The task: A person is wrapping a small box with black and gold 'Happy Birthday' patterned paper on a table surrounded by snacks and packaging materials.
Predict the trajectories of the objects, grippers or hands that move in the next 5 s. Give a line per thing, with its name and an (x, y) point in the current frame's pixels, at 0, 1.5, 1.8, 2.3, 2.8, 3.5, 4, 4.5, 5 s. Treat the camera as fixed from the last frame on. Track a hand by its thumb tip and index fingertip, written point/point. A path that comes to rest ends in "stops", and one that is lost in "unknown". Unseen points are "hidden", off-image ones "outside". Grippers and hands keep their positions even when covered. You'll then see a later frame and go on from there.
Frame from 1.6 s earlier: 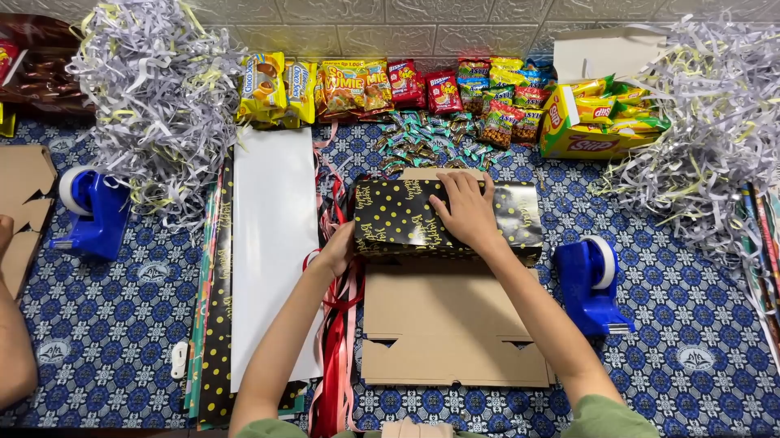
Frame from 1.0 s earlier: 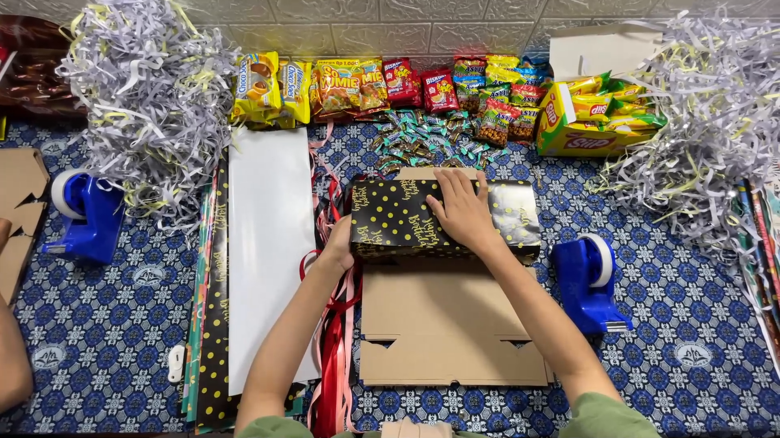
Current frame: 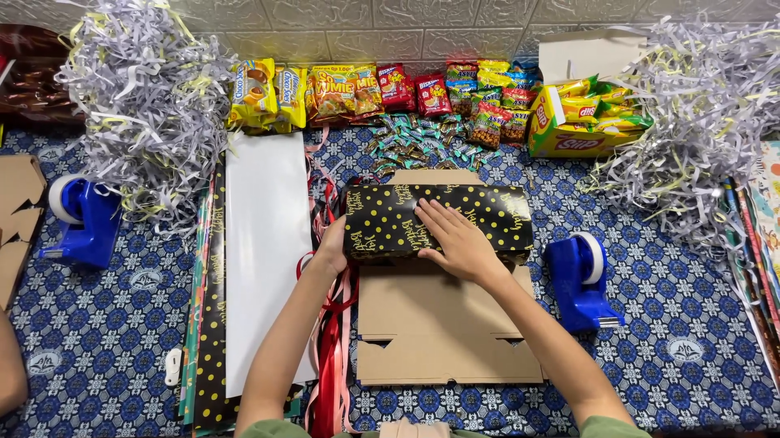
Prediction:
left hand: (362, 209)/(369, 220) (432, 248)/(452, 240) (429, 249)/(451, 243) (429, 248)/(452, 244) (430, 248)/(453, 244) stops
right hand: (416, 254)/(416, 211) (484, 294)/(477, 286) (621, 287)/(621, 276) (620, 292)/(602, 309) (607, 313)/(605, 312) (623, 317)/(616, 316) (620, 328)/(612, 327) (614, 334)/(606, 334) (605, 341)/(600, 340)

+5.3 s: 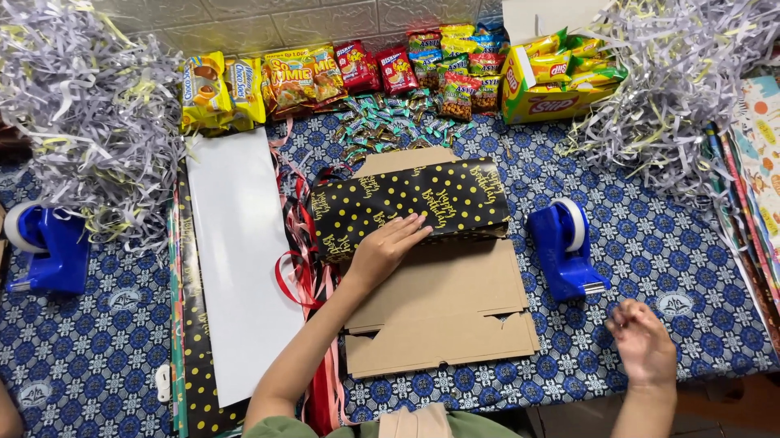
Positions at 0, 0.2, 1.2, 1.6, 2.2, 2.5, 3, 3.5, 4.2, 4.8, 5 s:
left hand: (409, 234)/(428, 227) (409, 234)/(428, 227) (448, 234)/(437, 224) (449, 234)/(436, 224) (446, 232)/(445, 231) (445, 235)/(454, 229) (447, 235)/(462, 225) (447, 236)/(461, 227) (448, 235)/(460, 227) (444, 235)/(458, 227) (432, 232)/(458, 225)
right hand: (634, 317)/(632, 313) (635, 318)/(640, 317) (465, 247)/(471, 241) (458, 243)/(472, 209) (463, 233)/(487, 231) (465, 232)/(490, 230) (465, 231)/(491, 230) (462, 232)/(486, 232) (464, 235)/(489, 244) (472, 272)/(477, 270) (536, 278)/(537, 274)

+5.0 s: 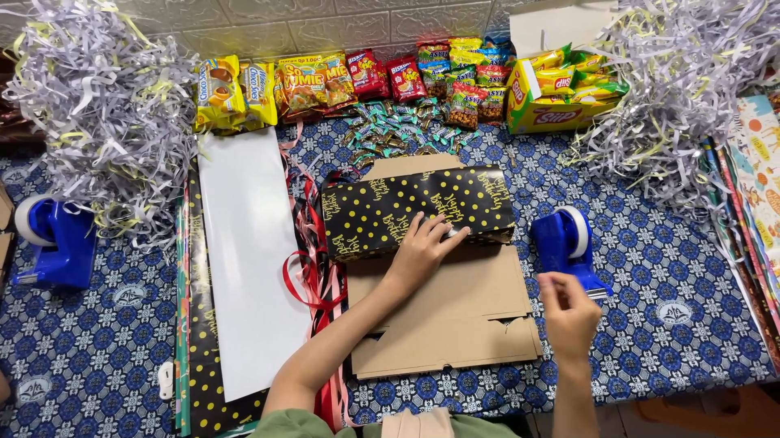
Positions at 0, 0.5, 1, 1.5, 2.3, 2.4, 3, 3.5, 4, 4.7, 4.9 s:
left hand: (439, 235)/(466, 229) (440, 236)/(466, 230) (439, 237)/(465, 230) (439, 237)/(465, 230) (441, 235)/(467, 230) (440, 235)/(466, 229) (440, 235)/(467, 229) (441, 235)/(467, 228) (441, 234)/(466, 228) (420, 243)/(426, 219) (412, 246)/(421, 225)
right hand: (542, 281)/(542, 277) (609, 271)/(594, 286) (601, 274)/(601, 282) (611, 297)/(609, 303) (600, 311)/(596, 310) (603, 308)/(597, 310) (608, 303)/(604, 306) (582, 309)/(582, 316) (576, 331)/(555, 298) (468, 242)/(488, 207) (479, 227)/(495, 191)

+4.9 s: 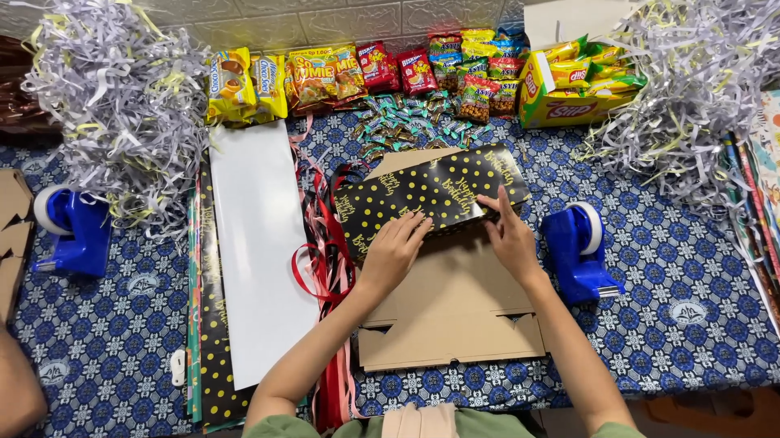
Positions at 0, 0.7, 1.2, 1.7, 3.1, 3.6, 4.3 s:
left hand: (420, 241)/(430, 219) (412, 240)/(414, 225) (408, 240)/(406, 230) (405, 240)/(410, 233) (403, 242)/(412, 232) (398, 248)/(412, 232) (415, 226)/(431, 211)
right hand: (488, 223)/(505, 186) (437, 252)/(438, 249) (418, 243)/(418, 244) (411, 239)/(409, 240) (410, 245)/(412, 250) (417, 245)/(421, 262) (457, 235)/(449, 234)

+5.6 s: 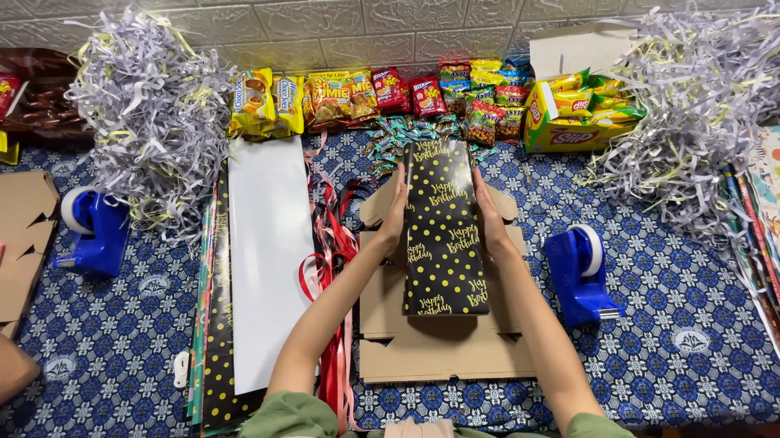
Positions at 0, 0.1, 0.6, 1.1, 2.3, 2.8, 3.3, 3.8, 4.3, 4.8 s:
left hand: (403, 182)/(400, 163) (402, 174)/(400, 155) (401, 166)/(395, 148) (385, 170)/(400, 151) (392, 236)/(398, 214) (395, 257)/(399, 231) (404, 269)/(405, 234) (413, 287)/(404, 237) (420, 290)/(409, 240) (425, 300)/(413, 243)
right hand: (479, 188)/(476, 169) (473, 178)/(473, 160) (490, 169)/(491, 149) (485, 168)/(478, 148) (489, 235)/(480, 215) (481, 275)/(486, 242) (479, 283)/(478, 239) (482, 284)/(479, 234) (479, 292)/(481, 233) (498, 290)/(477, 243)

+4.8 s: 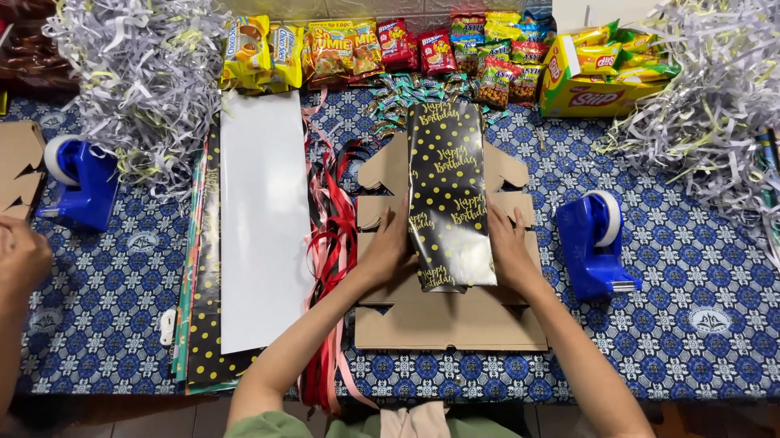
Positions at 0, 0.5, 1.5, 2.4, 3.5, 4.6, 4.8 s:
box wrapped in black and gold Happy Birthday paper: (450, 197) (449, 191) (443, 186) (439, 174) (426, 156) (426, 149) (418, 146)
left hand: (422, 261)/(411, 198) (419, 245)/(414, 188) (429, 239)/(430, 198) (427, 221)/(425, 195) (408, 203)/(421, 191) (413, 207)/(384, 165) (406, 210)/(383, 165)
right hand: (502, 254)/(482, 200) (499, 235)/(494, 189) (487, 219)/(480, 199) (458, 211)/(476, 188) (462, 205)/(464, 190) (449, 174)/(462, 141) (436, 203)/(460, 147)

